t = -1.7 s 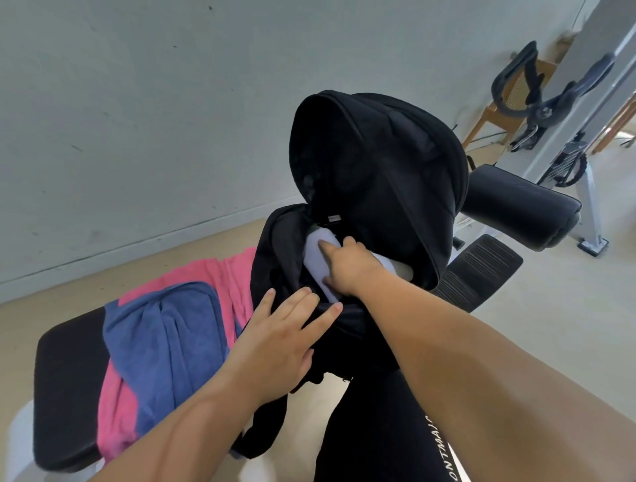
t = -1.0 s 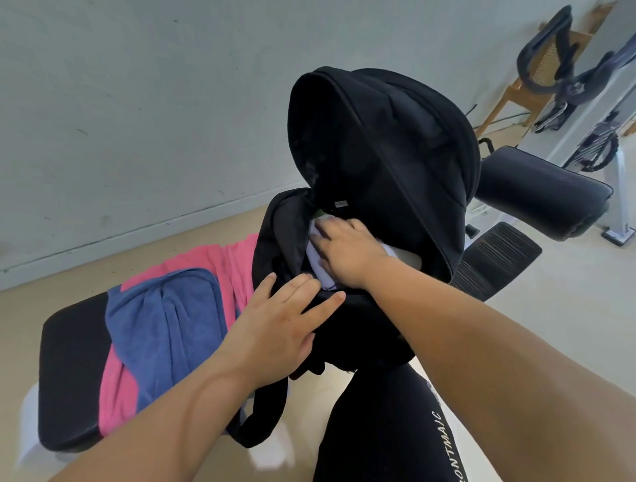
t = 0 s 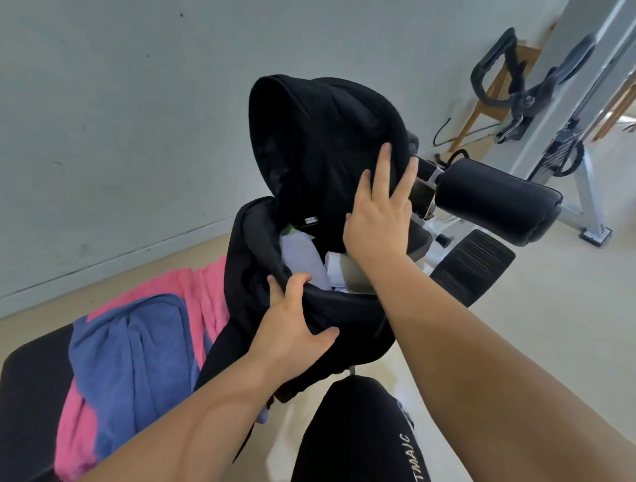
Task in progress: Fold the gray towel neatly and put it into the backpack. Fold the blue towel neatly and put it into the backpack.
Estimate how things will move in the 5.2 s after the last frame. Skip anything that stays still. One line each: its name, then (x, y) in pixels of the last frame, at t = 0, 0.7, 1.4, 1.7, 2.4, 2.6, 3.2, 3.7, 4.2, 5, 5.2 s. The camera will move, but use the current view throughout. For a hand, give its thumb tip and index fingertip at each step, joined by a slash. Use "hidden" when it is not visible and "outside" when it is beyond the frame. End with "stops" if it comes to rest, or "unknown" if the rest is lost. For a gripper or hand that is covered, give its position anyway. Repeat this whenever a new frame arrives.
black backpack: (323, 234) (348, 192) (379, 196) (364, 211) stops
blue yoga towel: (137, 363) (137, 363) (137, 363) (137, 363) (127, 386) (115, 396) (30, 426) outside (93, 436) (105, 368) (122, 372)
left hand: (337, 329)/(315, 277) (388, 245)/(370, 214) (311, 291)/(304, 249) (179, 353)/(162, 323) (126, 411)/(105, 373) (107, 386)/(74, 344) outside outside outside outside (18, 358)/outside
right hand: (360, 216)/(373, 175) (422, 155)/(425, 116) (301, 205)/(305, 175) (187, 288)/(192, 259) (160, 356)/(161, 320) (145, 335)/(130, 330) (136, 359)/(146, 356) (115, 356)/(121, 381) (195, 285)/(195, 295) (161, 250)/(176, 255) (165, 260)/(189, 251)

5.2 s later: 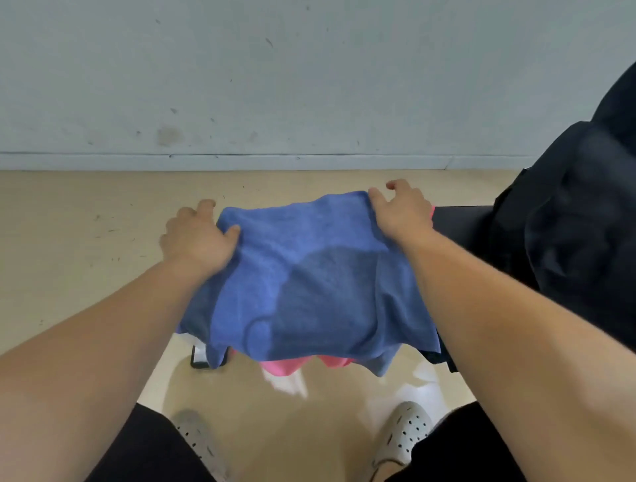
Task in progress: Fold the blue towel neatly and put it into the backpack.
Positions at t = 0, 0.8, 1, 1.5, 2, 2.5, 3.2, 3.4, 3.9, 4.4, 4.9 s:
blue yoga towel: (306, 278) (302, 276) (301, 278) (322, 278) (326, 282) (345, 280) (322, 273) (313, 276) (302, 277) (303, 279) (319, 265)
left hand: (234, 225)/(210, 206) (384, 330)/(379, 270) (396, 354)/(393, 303) (407, 317)/(399, 316) (387, 337)/(395, 336) (431, 341)/(419, 343) (186, 311)/(179, 310) (183, 314)/(181, 319) (174, 321)/(174, 320) (188, 287)/(193, 256) (250, 360)/(246, 360)
right hand: (373, 188)/(389, 185) (389, 260)/(392, 243) (393, 247)/(392, 231) (405, 239)/(393, 228) (402, 241)/(393, 240) (432, 232)/(429, 205) (217, 299)/(224, 254) (204, 309)/(215, 260) (202, 310)/(214, 260) (229, 264)/(224, 255) (211, 298)/(201, 307)

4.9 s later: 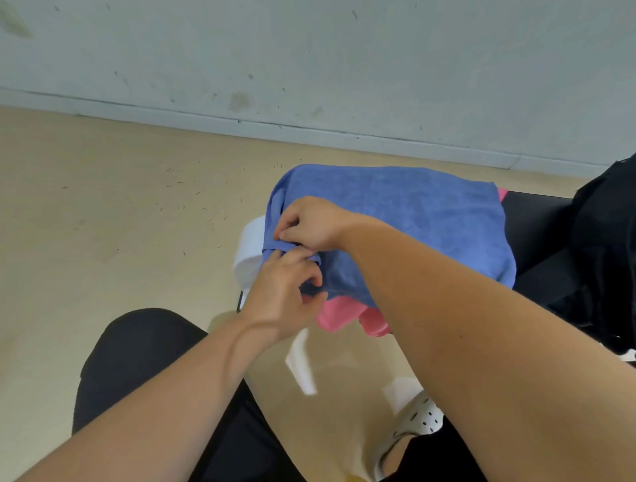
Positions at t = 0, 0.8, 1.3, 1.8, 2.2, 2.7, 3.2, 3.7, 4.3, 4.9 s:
blue yoga towel: (397, 214) (390, 212) (401, 198) (382, 227) (396, 219) (402, 242) (409, 220) (387, 217) (348, 247) (352, 229)
left hand: (315, 294)/(313, 292) (269, 267)/(262, 286) (314, 268)/(319, 272) (400, 275)/(415, 270) (428, 270)/(441, 267) (370, 240)/(369, 240) (327, 273)/(305, 285) (291, 269)/(283, 271) (270, 263)/(263, 259) (418, 311)/(382, 284)
right hand: (288, 234)/(277, 241) (329, 196)/(327, 187) (329, 163)/(337, 182) (402, 202)/(397, 196) (433, 175)/(419, 147) (405, 213)/(415, 182) (313, 214)/(313, 196) (284, 187)/(306, 160) (322, 205)/(335, 173) (386, 218)/(393, 190)

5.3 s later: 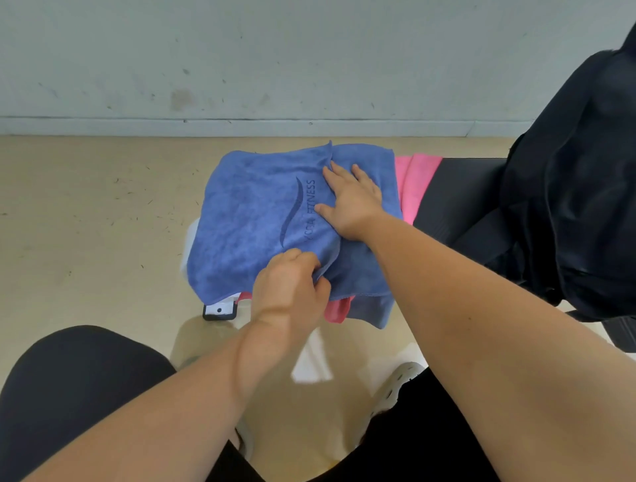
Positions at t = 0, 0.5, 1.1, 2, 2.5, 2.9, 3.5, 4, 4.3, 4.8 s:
blue yoga towel: (283, 219) (302, 214) (314, 216) (316, 222) (316, 228) (316, 232) (316, 227) (316, 189) (313, 210) (310, 220)
left hand: (314, 275)/(311, 277) (371, 253)/(368, 263) (395, 277)/(396, 286) (300, 220)/(273, 180) (286, 172)/(274, 152) (284, 169)/(266, 160) (271, 166)/(271, 156) (247, 93)/(258, 93) (233, 172)/(241, 166) (218, 247)/(231, 239)
right hand: (316, 203)/(327, 164) (377, 174)/(379, 141) (402, 192)/(392, 152) (352, 179)/(373, 160) (356, 157)/(356, 143) (370, 152)/(365, 147) (392, 148)/(383, 149) (403, 96)/(395, 92) (401, 169)/(390, 163) (399, 242)/(390, 238)

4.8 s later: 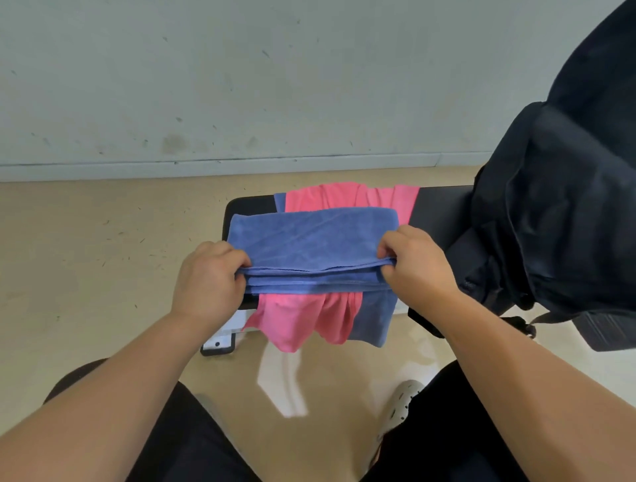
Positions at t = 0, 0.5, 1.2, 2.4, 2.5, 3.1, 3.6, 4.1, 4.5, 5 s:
blue yoga towel: (313, 248) (310, 252) (315, 252) (311, 253) (309, 252) (287, 250) (314, 249) (344, 247) (341, 246) (331, 250)
left hand: (229, 279)/(242, 270) (235, 297)/(234, 297) (305, 276)/(263, 228) (249, 243)/(245, 239) (255, 237)/(247, 228) (221, 227)/(230, 212) (286, 214)/(291, 206) (335, 226)/(339, 210) (347, 253)/(323, 219) (341, 258)/(314, 223)
right hand: (392, 263)/(385, 259) (349, 287)/(371, 269) (314, 260)/(353, 214) (284, 259)/(315, 219) (284, 259)/(316, 219) (263, 254)/(296, 220) (355, 214)/(345, 235) (354, 245)/(352, 230) (362, 240)/(364, 237) (339, 245)/(343, 214)

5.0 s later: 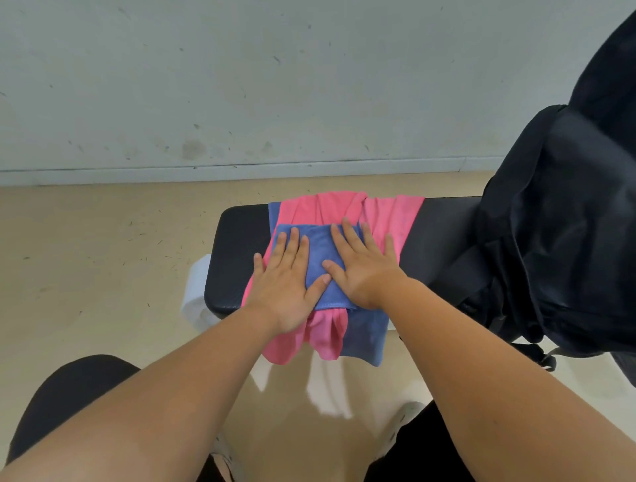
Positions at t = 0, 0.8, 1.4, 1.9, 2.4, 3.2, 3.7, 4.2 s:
blue yoga towel: (318, 263) (307, 273) (245, 283) (245, 286) (257, 254) (241, 270) (252, 271) (252, 272)
left hand: (325, 273)/(303, 235) (273, 277)/(261, 277) (221, 268)/(199, 242) (222, 283)/(206, 267) (238, 247)/(238, 231) (245, 315)/(234, 265) (243, 247)/(238, 215) (241, 252)/(236, 225)
right hand: (325, 259)/(334, 226) (309, 242)/(312, 232) (268, 267)/(277, 211) (270, 271)/(263, 247) (268, 257)/(276, 228) (248, 244)/(259, 233) (250, 256)/(265, 221) (246, 264)/(259, 235)

